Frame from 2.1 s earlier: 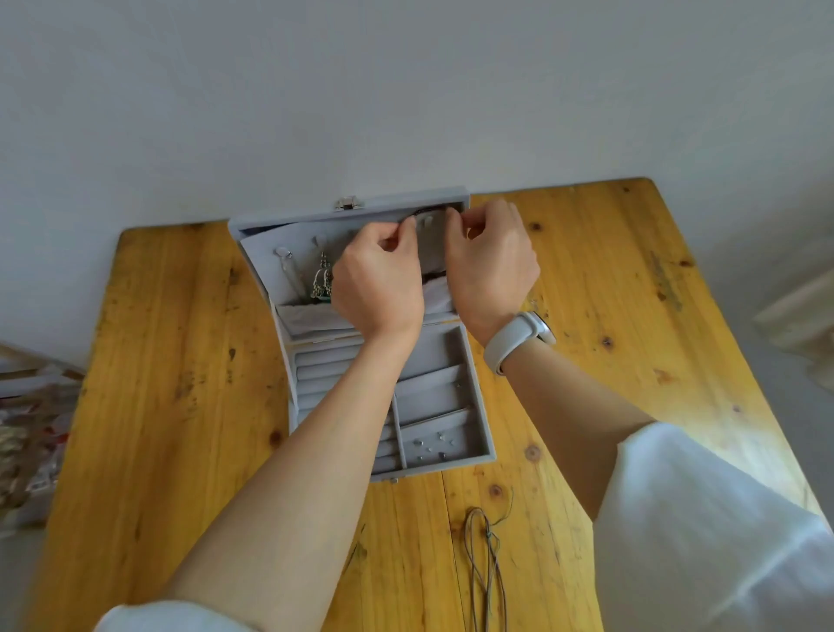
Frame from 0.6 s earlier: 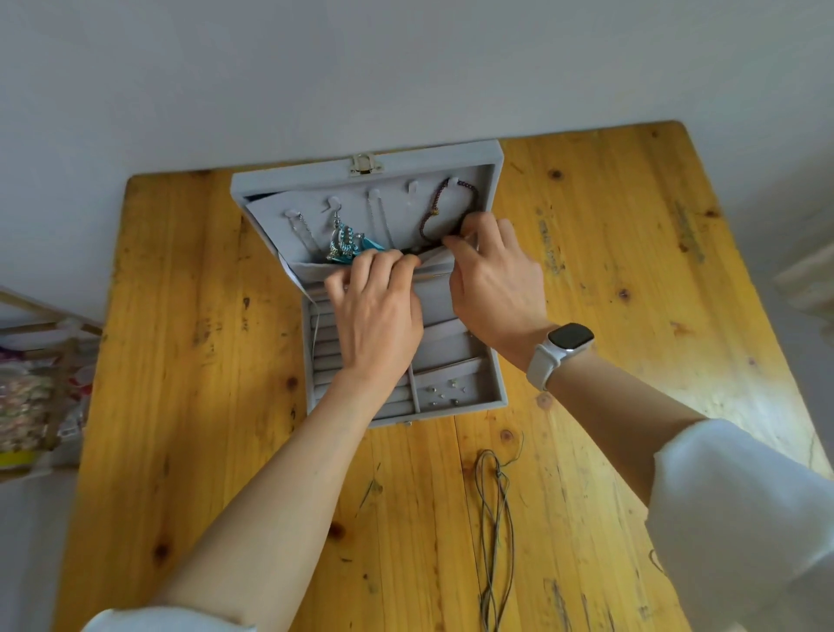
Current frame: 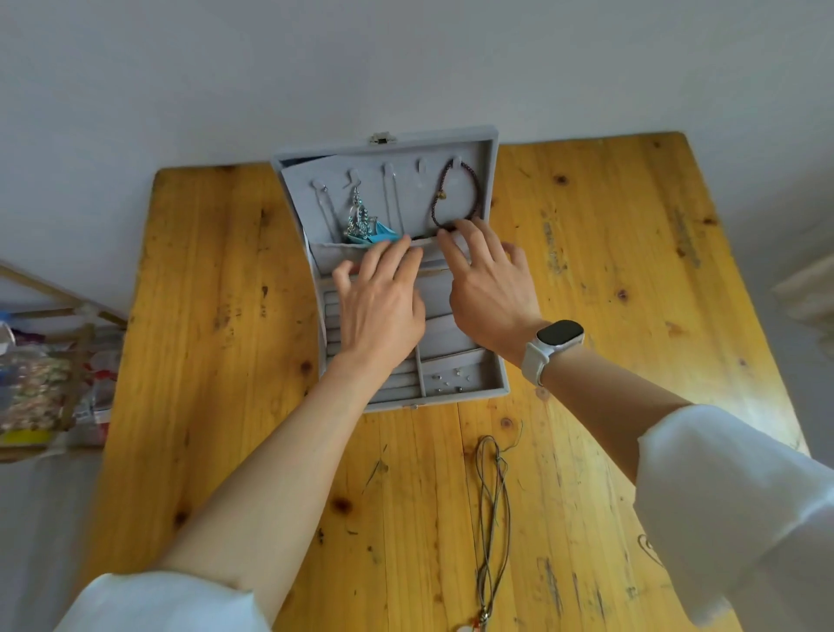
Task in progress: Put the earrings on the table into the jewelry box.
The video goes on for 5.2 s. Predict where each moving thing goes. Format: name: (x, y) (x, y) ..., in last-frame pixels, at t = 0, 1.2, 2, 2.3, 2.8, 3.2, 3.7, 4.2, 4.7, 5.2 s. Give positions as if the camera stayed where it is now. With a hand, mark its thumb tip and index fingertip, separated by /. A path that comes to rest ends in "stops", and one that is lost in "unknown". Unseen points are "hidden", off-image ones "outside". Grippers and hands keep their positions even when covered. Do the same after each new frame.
pearl stud earring: hidden outside (294, 469) (326, 323) (332, 302) stops
pearl stud earring: hidden outside (375, 485) (396, 349) (401, 335) (400, 336) (348, 300) stops
left hand: (407, 291)/(413, 249) outside (292, 472)/(302, 456) (323, 324)/(323, 311) (326, 301)/(326, 301) (325, 307)/(334, 299) (327, 345)/(319, 312) (327, 347)/(318, 320) (329, 350)/(319, 325) (302, 568)/(303, 532)
right hand: (462, 279)/(447, 228) outside (380, 502)/(373, 480) (399, 353)/(398, 342) (404, 339)/(402, 330) (405, 338)/(401, 329) (351, 302)/(353, 298) (352, 302)/(354, 297) (358, 313)/(354, 288) (413, 563)/(405, 527)

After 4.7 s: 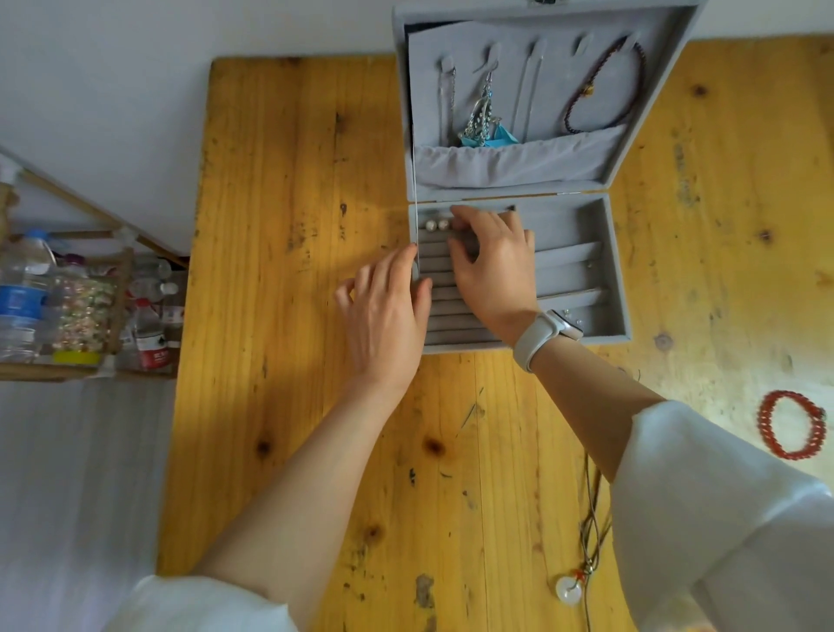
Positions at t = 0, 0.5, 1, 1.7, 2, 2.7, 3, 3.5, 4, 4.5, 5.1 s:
ornate pearl earring: outside outside outside outside outside (453, 362) (458, 271) (480, 221) stops
ornate pearl earring: outside outside outside outside outside (556, 377) (555, 270) (541, 247) (542, 248) (542, 248) (534, 227)
left hand: (425, 279)/(411, 250) (400, 507)/(394, 471) outside outside/(444, 615) outside/(431, 608) (441, 369)/(448, 343) (457, 278)/(456, 249) (487, 223)/(477, 205) (488, 231)/(482, 217) (467, 225)/(478, 204) (476, 232)/(480, 215)
right hand: (457, 238)/(452, 209) (532, 513)/(515, 475) outside outside outside (562, 384)/(549, 358) (545, 277)/(549, 256) (532, 255)/(541, 240) (538, 255)/(541, 229) (541, 254)/(538, 230) (528, 234)/(532, 221)

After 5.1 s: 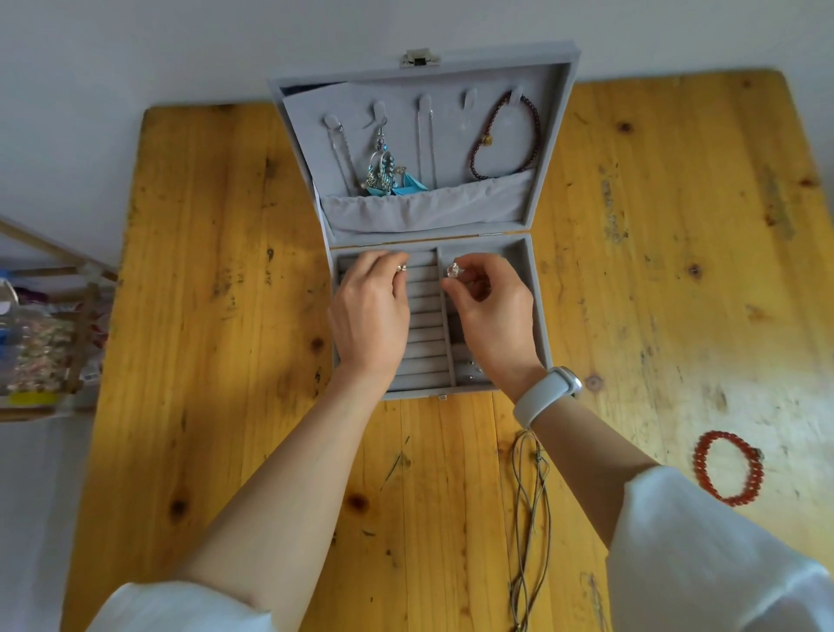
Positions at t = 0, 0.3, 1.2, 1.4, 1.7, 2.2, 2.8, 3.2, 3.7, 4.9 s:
ornate pearl earring: (453, 270) (436, 263) (421, 266) stops
left hand: (399, 274)/(403, 258) (398, 278)/(398, 258) (373, 314)/(383, 285) (368, 337)/(367, 300) (370, 336)/(332, 283) (371, 336)/(333, 283) (365, 381)/(335, 325) outside/(387, 601) outside (355, 378)/(363, 372)
right hand: (448, 277)/(453, 263) (435, 270)/(435, 253) (410, 261)/(439, 261) (411, 268)/(439, 258) (423, 277)/(423, 256) (418, 264)/(421, 250) (433, 303)/(438, 270) outside/(518, 608) outside (442, 418)/(440, 402)

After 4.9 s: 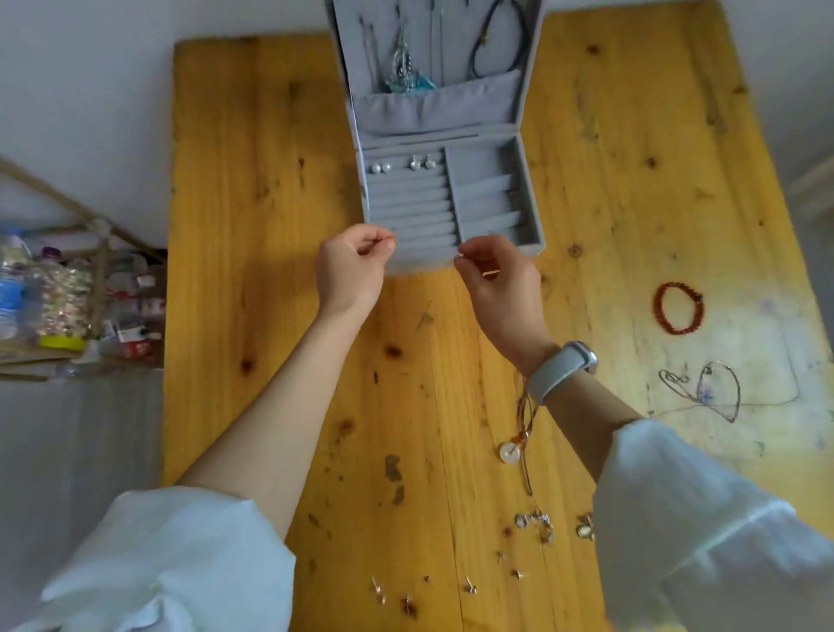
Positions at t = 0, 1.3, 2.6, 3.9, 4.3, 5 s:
small silver stud earring: hidden (423, 183) (416, 200) (411, 190) stops
left hand: (389, 240)/(395, 235) (392, 197)/(396, 187) (384, 206)/(386, 202) (384, 214)/(393, 183) (426, 374)/(424, 345) (502, 500)/(503, 482)
right hand: (461, 256)/(458, 246) (429, 180)/(423, 177) (419, 179)/(422, 185) (432, 204)/(424, 185) (517, 329)/(501, 307) (528, 501)/(534, 487)

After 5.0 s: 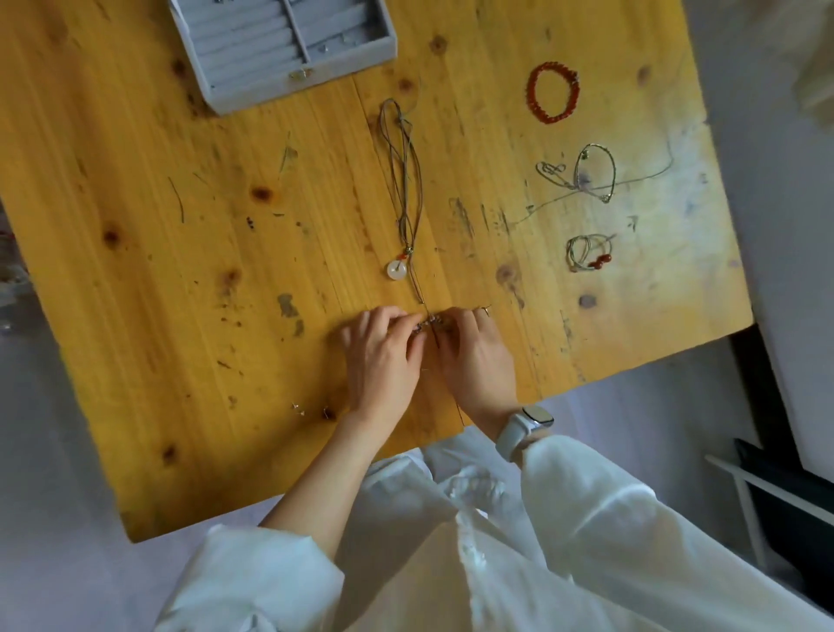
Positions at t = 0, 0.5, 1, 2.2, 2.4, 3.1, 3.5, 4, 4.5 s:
silver crystal drop earring: (422, 324) (434, 328) (305, 208) (244, 73) (244, 64) (239, 54) (231, 48) (225, 47) (221, 41)
silver crystal drop earring: (437, 321) (461, 340) (401, 204) (283, 43) (276, 42) (258, 47) (253, 46) (247, 45) (241, 45)
left hand: (416, 328)/(417, 313) (426, 327)/(427, 325) (303, 204)/(305, 183) (240, 59)/(247, 51) (239, 36)/(242, 29) (223, 29)/(221, 17) (208, 31)/(214, 17) (210, 40)/(214, 15) (213, 62)/(223, 51)
right hand: (439, 324)/(447, 314) (471, 335)/(469, 333) (410, 207)/(398, 202) (294, 41)/(284, 28) (287, 39)/(279, 33) (267, 30)/(258, 31) (249, 48)/(242, 50) (257, 34)/(246, 33) (240, 14)/(237, 24)

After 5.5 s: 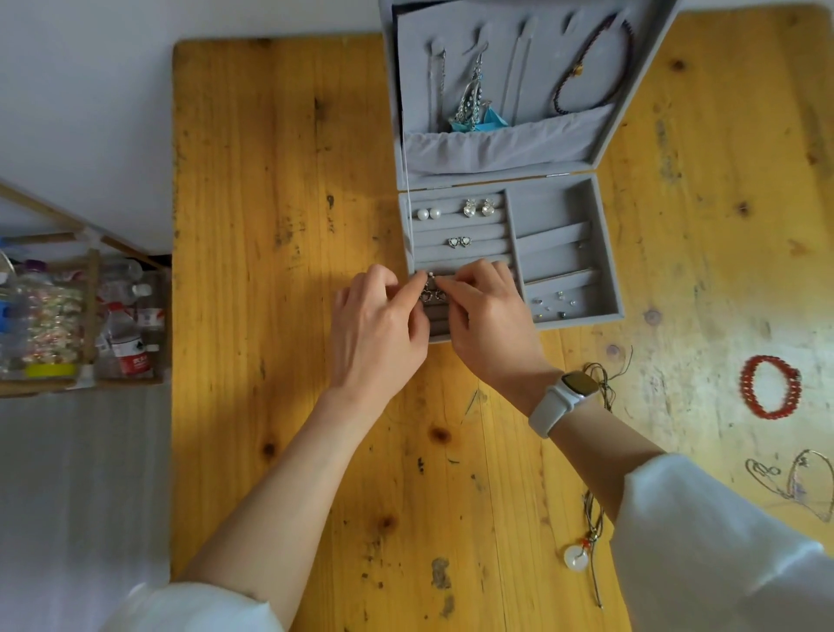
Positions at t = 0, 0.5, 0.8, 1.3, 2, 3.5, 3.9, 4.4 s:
pale teardrop earring: hidden hidden outside outside hidden (497, 310) (497, 290) (495, 324)
pale teardrop earring: hidden hidden outside outside hidden (551, 312) (566, 296) (567, 295)
left hand: (415, 301)/(419, 274) (418, 371)/(413, 325) (432, 607)/(425, 561) outside outside/(565, 628) (494, 291)/(506, 298) (491, 260)/(498, 266) (498, 293)/(505, 305)
right hand: (456, 292)/(442, 278) (478, 345)/(462, 314) (513, 575)/(488, 548) outside outside/(655, 626) (562, 308)/(553, 303) (572, 291)/(565, 285) (572, 297)/(562, 288)

